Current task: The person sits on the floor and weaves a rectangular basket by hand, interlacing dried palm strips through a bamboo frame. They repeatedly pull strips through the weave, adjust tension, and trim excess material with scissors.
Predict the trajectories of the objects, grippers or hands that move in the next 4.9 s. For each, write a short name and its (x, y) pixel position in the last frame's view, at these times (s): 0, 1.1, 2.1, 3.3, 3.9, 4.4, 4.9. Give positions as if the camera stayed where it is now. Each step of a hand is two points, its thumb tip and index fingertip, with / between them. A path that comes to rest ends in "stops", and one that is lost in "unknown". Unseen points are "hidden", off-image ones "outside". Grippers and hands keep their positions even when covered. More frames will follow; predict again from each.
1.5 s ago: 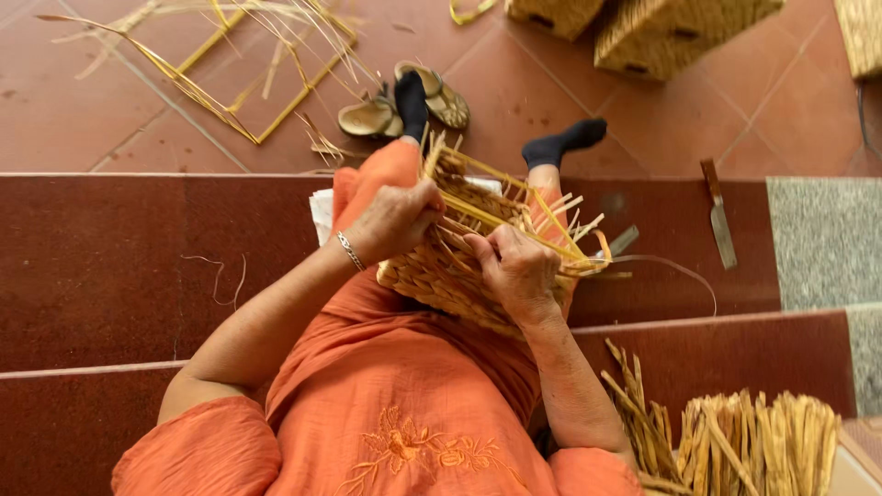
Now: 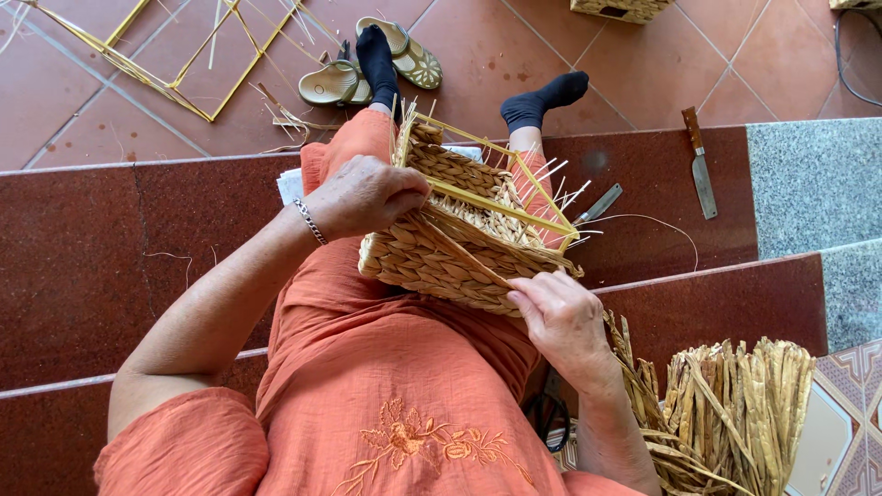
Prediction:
bunch of dried weaving strands: (466, 256) (466, 256) (440, 247) (428, 207) (430, 200) (421, 177) (424, 146)
left hand: (421, 201)/(419, 194) (428, 218)/(439, 211) (414, 210)/(436, 180) (432, 175)/(433, 173) (417, 182)/(433, 178) (406, 133)/(404, 132) (451, 43)/(435, 64)
right hand: (512, 293)/(515, 282) (492, 298)/(505, 294) (450, 229)/(455, 219) (427, 235)/(423, 218) (434, 230)/(431, 211) (430, 229)/(430, 206) (427, 233)/(419, 207)

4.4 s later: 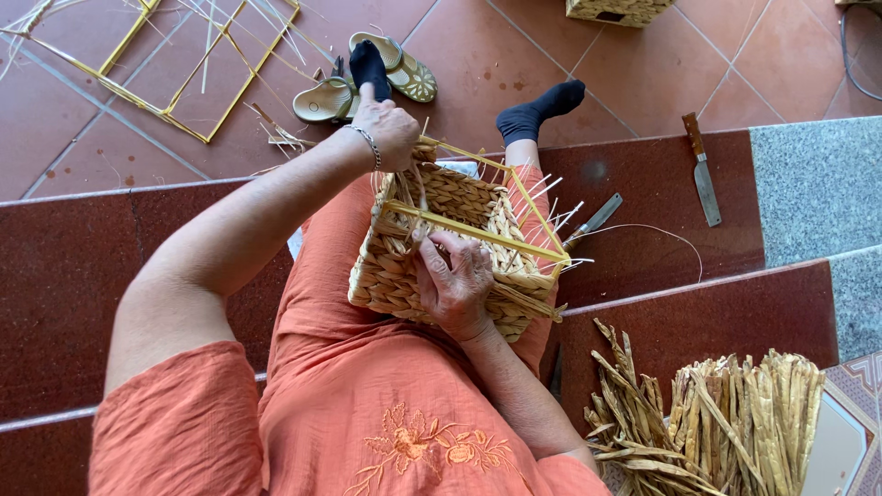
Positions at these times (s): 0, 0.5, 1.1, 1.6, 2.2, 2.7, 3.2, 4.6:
bunch of dried weaving strands: (413, 200) (418, 165) (419, 220) (441, 250) (456, 253) (442, 255) (443, 258) (350, 228)
left hand: (398, 153)/(397, 152) (441, 63)/(426, 83) (435, 222)/(406, 197) (449, 237)/(454, 234) (488, 217)/(494, 214) (416, 236)/(422, 226) (407, 249)/(428, 234) (362, 221)/(376, 220)
right hand: (422, 254)/(420, 233) (419, 258)/(409, 235) (423, 264)/(412, 243) (431, 282)/(426, 274) (466, 264)/(477, 237) (460, 255)/(473, 253) (465, 260)/(482, 260) (458, 282)/(471, 264)

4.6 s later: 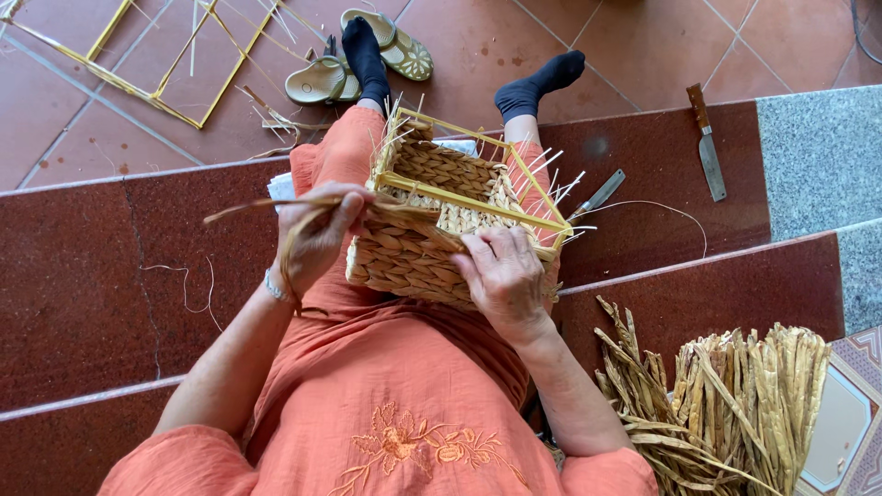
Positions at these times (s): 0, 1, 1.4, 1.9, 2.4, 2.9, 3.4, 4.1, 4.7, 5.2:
bunch of dried weaving strands: (345, 204) (349, 198) (360, 197) (390, 204) (397, 204) (402, 202) (372, 198) (382, 210) (411, 202) (422, 212)
left hand: (357, 196)/(371, 196) (305, 182)/(323, 188) (96, 85)/(77, 75) (448, 185)/(449, 184) (445, 190)/(455, 187) (439, 171)/(430, 155) (374, 63)/outside (389, 205)/(422, 176) (407, 192)/(405, 184) (445, 225)/(459, 198)
right hand: (457, 258)/(470, 238) (465, 226)/(499, 198) (447, 219)/(476, 201) (445, 210)/(471, 143) (451, 201)/(465, 147) (441, 217)/(431, 199) (439, 207)/(425, 200) (449, 207)/(442, 183) (443, 217)/(443, 181) (449, 214)/(439, 205)

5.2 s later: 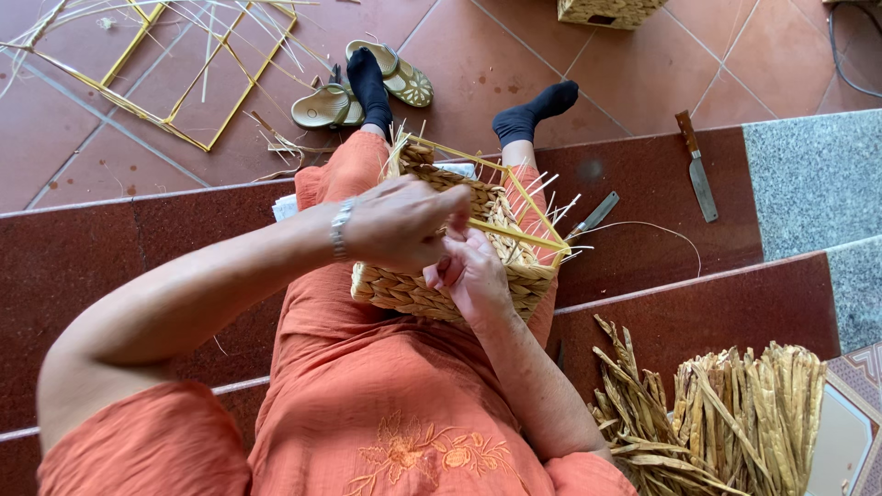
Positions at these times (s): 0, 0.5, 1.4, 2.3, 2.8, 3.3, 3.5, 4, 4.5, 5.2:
partly woven basket with yellow frame: (458, 234) (454, 234) (459, 225) (457, 219) (456, 220) (455, 220) (456, 219) (471, 214) stops
bunch of dried weaving strands: (427, 234) (355, 247) (378, 235) (367, 229) (367, 229) (367, 229) (367, 229) (384, 216) (361, 207) (375, 226)
left hand: (448, 247)/(462, 221) (334, 251)/(317, 251) (375, 227)/(357, 230) (444, 263)/(464, 226) (446, 269)/(474, 244) (446, 271)/(462, 230) (419, 296)/(442, 269) (380, 248)/(375, 228) (373, 228)/(381, 219) (415, 247)/(426, 228)
right hand: (451, 236)/(441, 227) (454, 239)/(443, 209) (551, 233)/(542, 218) (499, 258)/(490, 232) (496, 262)/(492, 239) (496, 255)/(490, 232) (499, 252)/(494, 230) (455, 231)/(453, 216) (425, 212)/(426, 199) (428, 203)/(429, 194)

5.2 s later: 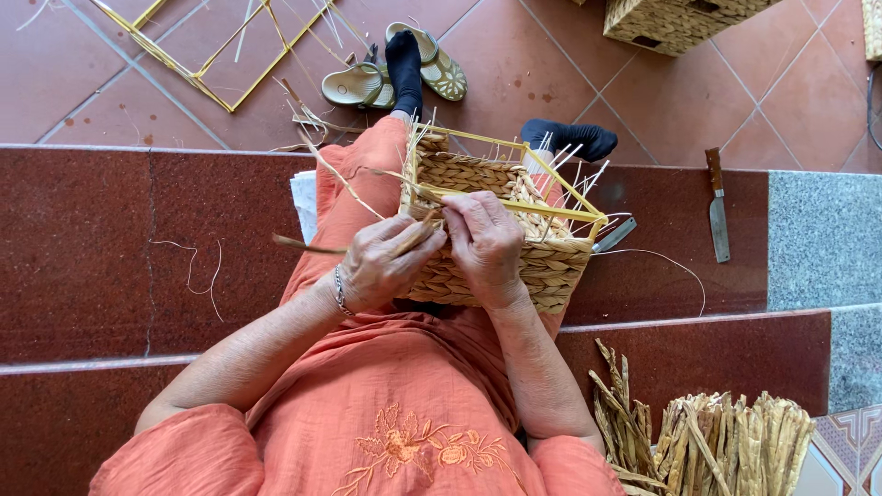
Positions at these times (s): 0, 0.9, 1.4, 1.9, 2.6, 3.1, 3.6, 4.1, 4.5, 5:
partly woven basket with yellow frame: (496, 225) (495, 227) (497, 266) (497, 266) (497, 266) (497, 266) (492, 231) stops
bunch of dried weaving strands: (393, 227) (404, 227) (396, 249) (396, 249) (396, 249) (396, 249) (379, 225) (371, 222) (373, 221) (387, 224)
single thin dried palm strip: hidden hidden hidden (603, 413) (427, 296) (306, 239) (139, 220) (436, 227) (440, 225) (413, 239)
left hand: (426, 251)/(441, 234) (383, 219)/(386, 212) (303, 215)/(309, 209) (313, 233)/(316, 220) (369, 255)/(379, 259) (141, 157)/(175, 170) (149, 129)/(145, 127) (438, 221)/(432, 212) (443, 224)/(445, 216) (408, 255)/(402, 234)
right hand: (448, 208)/(450, 199) (442, 203)/(456, 200) (573, 361)/(579, 358) (601, 365)/(602, 365) (466, 326)/(477, 326) (450, 312)/(463, 307) (465, 236)/(471, 221) (455, 232)/(460, 229) (457, 239)/(459, 238) (454, 209)/(467, 198)

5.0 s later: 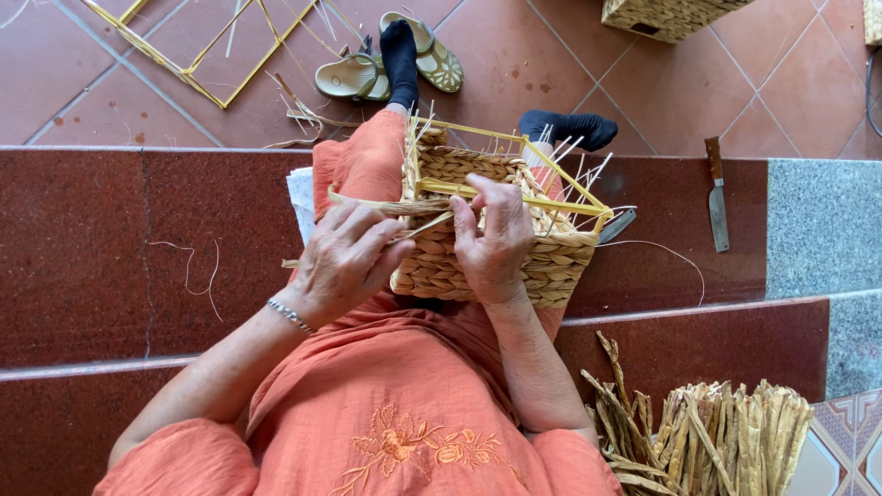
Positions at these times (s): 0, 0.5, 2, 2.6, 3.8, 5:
bunch of dried weaving strands: (386, 216) (378, 219) (399, 215) (403, 209) (377, 195) (376, 191)
single thin dried palm strip: (413, 231) (382, 236) hidden hidden hidden hidden
left hand: (408, 249)/(402, 227) (356, 270)/(357, 231) (418, 186)/(432, 189) (401, 177)/(410, 177) (354, 165)/(353, 148) (383, 206)/(376, 200)
right hand: (455, 200)/(468, 188) (435, 235)/(430, 210) (428, 235)/(428, 221) (439, 225)/(455, 218) (434, 192)/(433, 166) (424, 184)/(415, 166)

